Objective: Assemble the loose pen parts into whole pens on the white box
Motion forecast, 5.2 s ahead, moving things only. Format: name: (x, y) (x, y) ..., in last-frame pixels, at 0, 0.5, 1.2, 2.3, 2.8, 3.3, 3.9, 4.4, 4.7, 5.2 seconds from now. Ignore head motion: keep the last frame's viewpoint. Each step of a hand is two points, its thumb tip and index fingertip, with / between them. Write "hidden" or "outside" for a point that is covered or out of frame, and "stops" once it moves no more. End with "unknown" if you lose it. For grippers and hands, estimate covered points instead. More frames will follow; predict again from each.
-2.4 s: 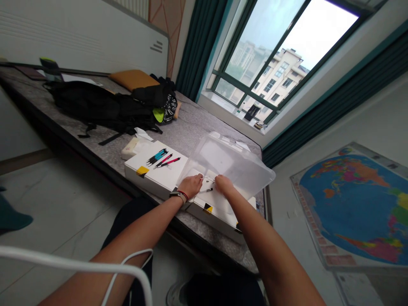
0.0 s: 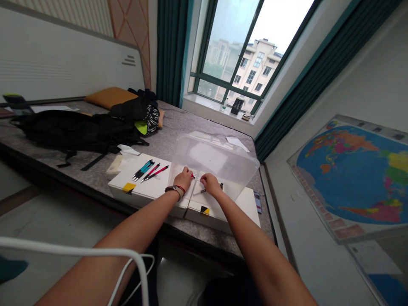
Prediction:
red pen barrel: (192, 177) (193, 176) (200, 182) stops
thin pen refill: (198, 180) (203, 183) (208, 183) stops
left hand: (192, 177)/(191, 176) (194, 177)/(195, 175) (205, 184)/(204, 184) (206, 184)/(205, 182) (205, 185)/(205, 183) stops
right hand: (202, 180)/(201, 180) (212, 186)/(210, 183) (207, 189)/(205, 187) (207, 188)/(207, 187) stops

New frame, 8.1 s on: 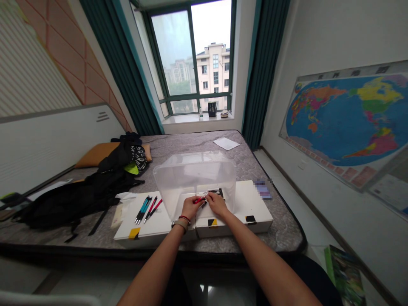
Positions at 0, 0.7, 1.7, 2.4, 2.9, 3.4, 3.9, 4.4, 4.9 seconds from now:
right hand: (207, 196)/(207, 200) (208, 196)/(208, 201) (207, 195)/(207, 199) (208, 195)/(208, 197) (206, 198)/(206, 194) stops

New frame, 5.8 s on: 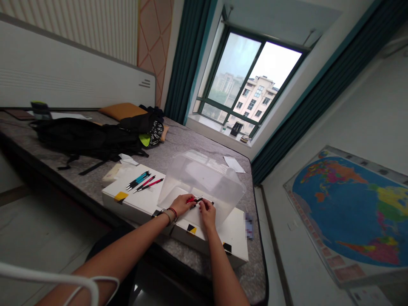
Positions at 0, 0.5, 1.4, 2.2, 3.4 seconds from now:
right hand: (202, 202)/(201, 199) (207, 201)/(206, 198) (204, 203)/(208, 198) (204, 201)/(203, 202) (202, 200)/(200, 212)

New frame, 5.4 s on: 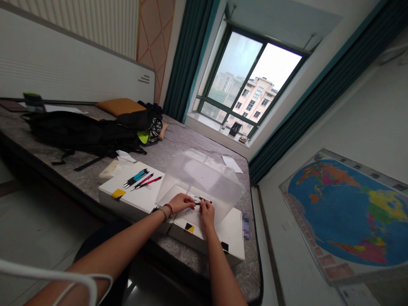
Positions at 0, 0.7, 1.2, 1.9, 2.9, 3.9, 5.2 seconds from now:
left hand: (195, 205)/(196, 205) (195, 207)/(195, 203) (195, 207)/(195, 203) (195, 207)/(194, 203) (188, 191)/(190, 189) (189, 192)/(188, 190) (191, 193)/(189, 192)
right hand: (203, 200)/(201, 208) (203, 200)/(199, 208) (202, 201)/(199, 205) (202, 201)/(200, 206) (205, 200)/(202, 203) (201, 194)/(198, 194) (197, 196)/(196, 195)

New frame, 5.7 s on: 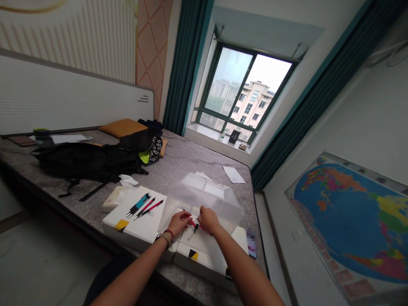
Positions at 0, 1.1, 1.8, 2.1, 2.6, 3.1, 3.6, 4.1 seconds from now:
right hand: (202, 216)/(202, 213) (203, 232)/(202, 230) (202, 232)/(203, 231) (204, 231)/(203, 231) (201, 234)/(202, 233) (203, 235)/(201, 235) stops

